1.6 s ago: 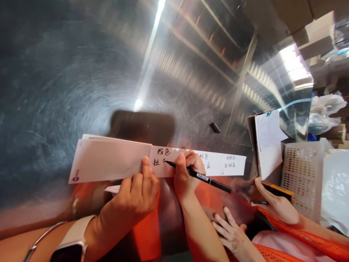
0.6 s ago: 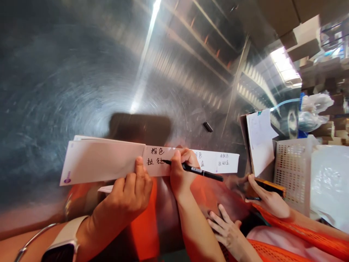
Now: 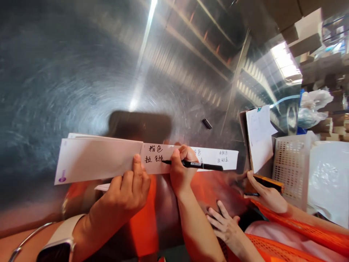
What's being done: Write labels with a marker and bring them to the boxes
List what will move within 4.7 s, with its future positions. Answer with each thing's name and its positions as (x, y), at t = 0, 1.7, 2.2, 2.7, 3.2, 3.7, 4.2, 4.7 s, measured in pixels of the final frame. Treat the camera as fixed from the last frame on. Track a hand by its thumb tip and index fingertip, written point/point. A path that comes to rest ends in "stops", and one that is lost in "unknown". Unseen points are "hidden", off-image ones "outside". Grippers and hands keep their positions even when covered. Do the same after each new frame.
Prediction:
black marker: (193, 165) hidden (184, 164) (193, 138) (151, 156) (190, 170) (180, 175) (170, 181)
black marker cap: (207, 124) (207, 124) (207, 124) (187, 127) (164, 132) (139, 137) (140, 157) hidden
left hand: (142, 173)/(142, 168) (138, 169)/(140, 168) (135, 169)/(138, 167) (145, 167)/(157, 165) (145, 139)/(147, 131) (138, 142)/(133, 132) (134, 157)/(128, 152) (134, 162)/(142, 154)

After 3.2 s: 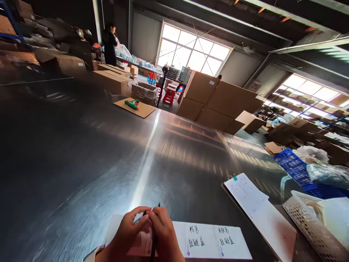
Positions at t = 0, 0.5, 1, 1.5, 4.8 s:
black marker: (155, 233) (182, 238) (175, 244) (168, 249) outside
black marker cap: (164, 210) (147, 216) (147, 236) hidden outside
strip of handwritten white labels: (196, 241) (196, 241) (196, 241) (196, 241) outside
left hand: (151, 214)/(152, 212) (148, 214)/(143, 213) (145, 229)/(139, 232) (144, 235)/(149, 230) outside
right hand: (148, 220)/(145, 222) (178, 220)/(172, 227) unknown

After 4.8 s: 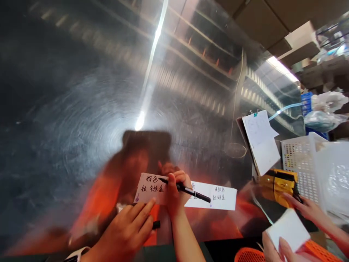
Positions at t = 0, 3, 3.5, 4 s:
black marker: (185, 189) (237, 238) (203, 261) (196, 202)
left hand: (149, 224)/(152, 216) (145, 193)/(136, 165) (177, 213)/(173, 194) (127, 205)/(126, 201)
right hand: (171, 172)/(168, 183) (226, 220)/(242, 215) (243, 228)/(245, 239) (190, 200)/(195, 182)

